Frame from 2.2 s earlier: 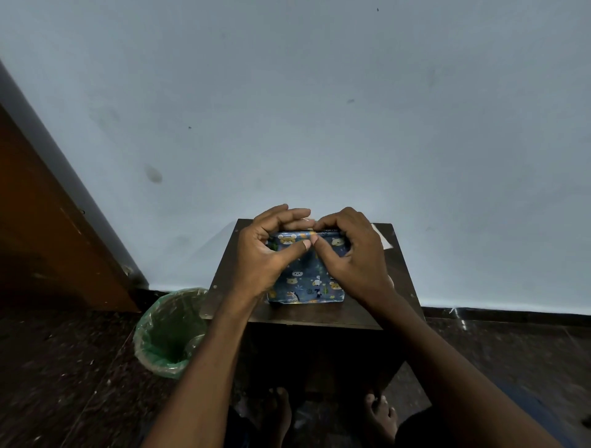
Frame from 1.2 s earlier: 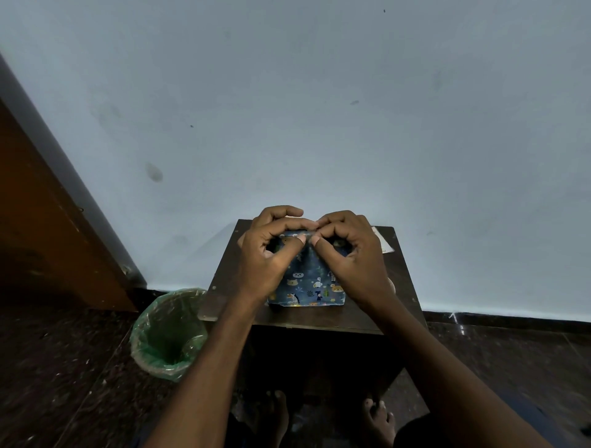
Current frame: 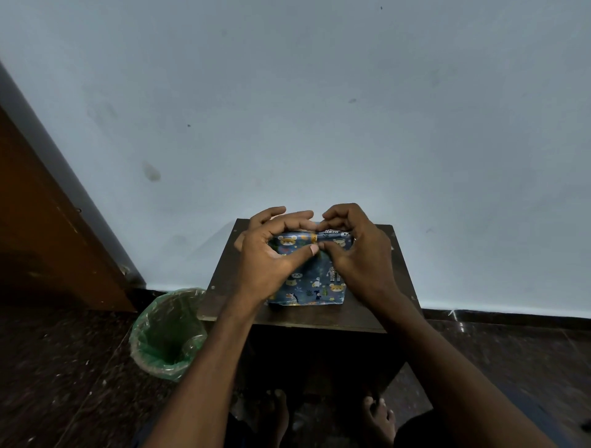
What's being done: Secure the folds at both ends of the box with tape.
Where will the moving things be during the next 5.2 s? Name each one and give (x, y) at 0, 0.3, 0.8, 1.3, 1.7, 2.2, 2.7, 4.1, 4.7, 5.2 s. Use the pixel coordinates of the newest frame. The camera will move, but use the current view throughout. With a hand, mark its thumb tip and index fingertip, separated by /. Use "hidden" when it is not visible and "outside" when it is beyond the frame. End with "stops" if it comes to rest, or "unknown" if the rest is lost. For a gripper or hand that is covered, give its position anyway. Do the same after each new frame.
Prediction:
roll of clear tape: (390, 286) (390, 286) (390, 286) (390, 286) (390, 286) (390, 286) (390, 286) (363, 280) (374, 216) (382, 215)
left hand: (316, 245)/(314, 223) (315, 246)/(312, 225) (313, 248)/(312, 224) (313, 248)/(314, 225) (311, 247)/(311, 220) (307, 247)/(308, 219) (310, 246)/(300, 205) (335, 207)/(345, 195) (337, 212)/(350, 208) (353, 205)/(356, 198)
right hand: (322, 243)/(329, 216) (322, 242)/(328, 222) (314, 236)/(326, 225) (315, 236)/(326, 228) (317, 238)/(326, 227) (317, 237)/(314, 228) (316, 242)/(318, 219) (353, 295)/(369, 291) (381, 226)/(379, 230) (406, 218)/(394, 229)

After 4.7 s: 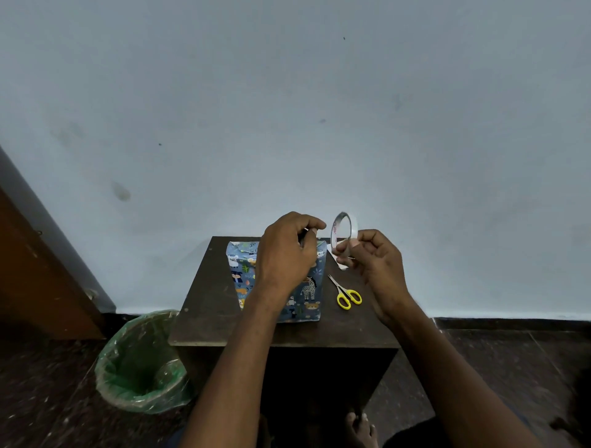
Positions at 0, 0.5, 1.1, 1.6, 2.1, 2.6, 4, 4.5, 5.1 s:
roll of clear tape: (344, 233) (348, 233) (351, 241) (344, 235) (350, 224) (349, 229) (353, 250) (349, 227) (349, 227)
left hand: (309, 229)/(321, 226) (323, 223)/(326, 216) (329, 232)/(333, 218) (331, 233)/(333, 214) (324, 224)/(324, 220) (323, 224)/(325, 217) (302, 218)/(311, 223) (318, 212)/(324, 220) (323, 217)/(323, 215)
right hand: (351, 242)/(350, 246) (374, 234)/(363, 245) (367, 224)/(354, 241) (339, 239)/(332, 240) (336, 242)/(333, 229) (335, 244)/(333, 239) (349, 240)/(341, 244) (337, 240)/(335, 233) (336, 242)/(334, 234)

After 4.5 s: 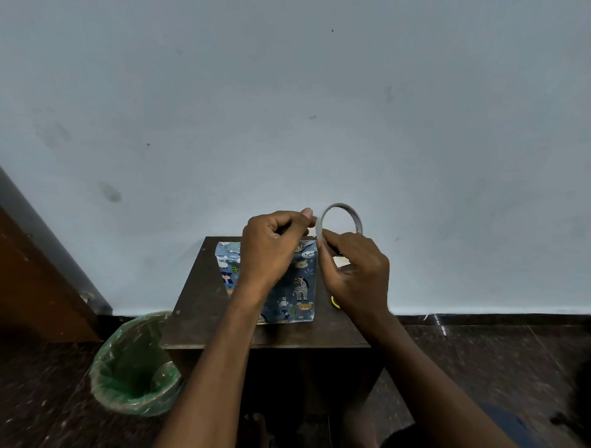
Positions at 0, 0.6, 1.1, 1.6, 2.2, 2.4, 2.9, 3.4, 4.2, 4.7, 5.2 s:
roll of clear tape: (339, 226) (338, 226) (327, 236) (327, 247) (327, 259) (328, 261) (329, 266) (323, 264) (324, 260) (325, 261) (328, 269)
left hand: (307, 211)/(314, 219) (312, 216)/(311, 213) (308, 215)/(312, 217) (323, 228)/(314, 213) (321, 230)/(317, 212) (324, 229)/(318, 210) (324, 230)/(318, 216) (322, 229)/(320, 215) (314, 230)/(321, 217) (316, 235)/(324, 218) (320, 228)/(318, 214)
right hand: (327, 239)/(325, 232) (326, 241)/(324, 233) (320, 238)/(320, 246) (324, 234)/(320, 242) (325, 242)/(323, 253) (327, 245)/(326, 255) (328, 251)/(327, 257) (349, 227)/(336, 255) (337, 292)/(344, 281) (340, 254)/(339, 228) (331, 247)/(324, 246)

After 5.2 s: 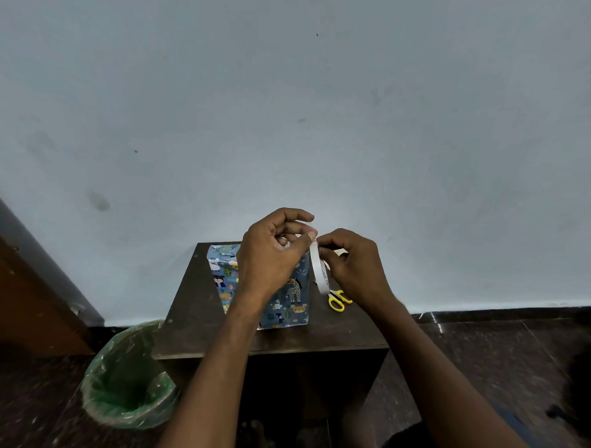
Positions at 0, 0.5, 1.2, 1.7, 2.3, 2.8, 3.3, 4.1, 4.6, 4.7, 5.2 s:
roll of clear tape: (320, 272) (315, 264) (317, 258) (313, 266) (309, 268) (314, 271) (316, 273) (313, 275) stops
yellow-handled scissors: (335, 296) (335, 296) (335, 296) (335, 296) (335, 296) (335, 296) (335, 296) (333, 292) (339, 257) (345, 256) (339, 256)
left hand: (311, 231)/(308, 218) (314, 237)/(314, 216) (314, 227)/(317, 221) (315, 228)/(316, 220) (308, 221)/(310, 222) (305, 225)/(307, 218) (319, 243)/(316, 220) (316, 243)/(318, 224) (316, 250)/(320, 225) stops
right hand: (323, 250)/(316, 249) (319, 237)/(317, 235) (322, 230)/(320, 232) (319, 230)/(318, 236) (317, 251)/(311, 239) (319, 248)/(313, 243) (323, 252)/(315, 244) (337, 293)/(340, 277) (350, 268)/(336, 255) (355, 270)/(342, 254) (350, 267)/(334, 246)

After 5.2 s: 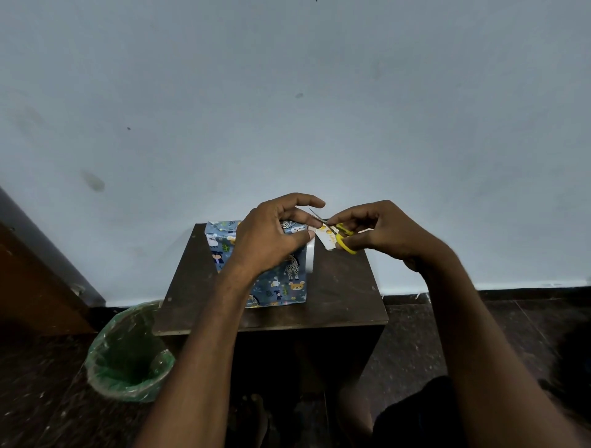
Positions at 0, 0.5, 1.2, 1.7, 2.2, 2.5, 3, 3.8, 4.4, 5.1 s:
roll of clear tape: (310, 253) (313, 253) (312, 254) (310, 255) (315, 258) (310, 247) (337, 259) (334, 282) stops
yellow-handled scissors: (337, 233) (341, 231) (339, 247) (329, 274) stops
left hand: (311, 230)/(318, 203) (312, 232)/(319, 202) (311, 233)/(317, 194) (319, 226)/(311, 184) (319, 227)/(308, 183) (322, 214)/(298, 175) (310, 214)/(300, 176) (282, 222)/(308, 200) (293, 237)/(305, 213) (291, 240)/(301, 216)
right hand: (348, 245)/(332, 224) (349, 237)/(334, 222) (351, 260)/(335, 242) (336, 273)/(337, 265) (317, 240)/(304, 237) (328, 232)/(320, 224) (340, 237)/(329, 231) (303, 238)/(297, 216) (296, 242)/(300, 216) (315, 217)/(298, 218)

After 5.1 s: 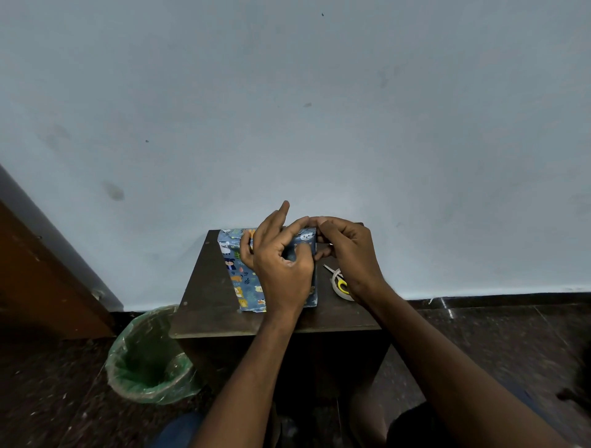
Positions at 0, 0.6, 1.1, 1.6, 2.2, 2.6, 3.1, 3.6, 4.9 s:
box wrapped in blue patterned paper: (272, 269) (272, 269) (272, 269) (279, 261) (282, 259) (279, 261) (273, 265) (277, 263) (285, 255)
left hand: (301, 245)/(310, 222) (301, 252)/(310, 224) (303, 251)/(280, 208) (284, 242)/(236, 212) (282, 242)/(262, 224) (273, 238)/(265, 232) (259, 238)/(256, 228) (262, 245)/(261, 208) (267, 226)/(267, 202)
right hand: (324, 223)/(308, 224) (309, 229)/(308, 227) (303, 231)/(301, 230) (312, 238)/(302, 224) (303, 231)/(303, 194) (286, 235)/(274, 221) (273, 234)/(267, 231) (272, 240)/(264, 234) (352, 266)/(342, 267)

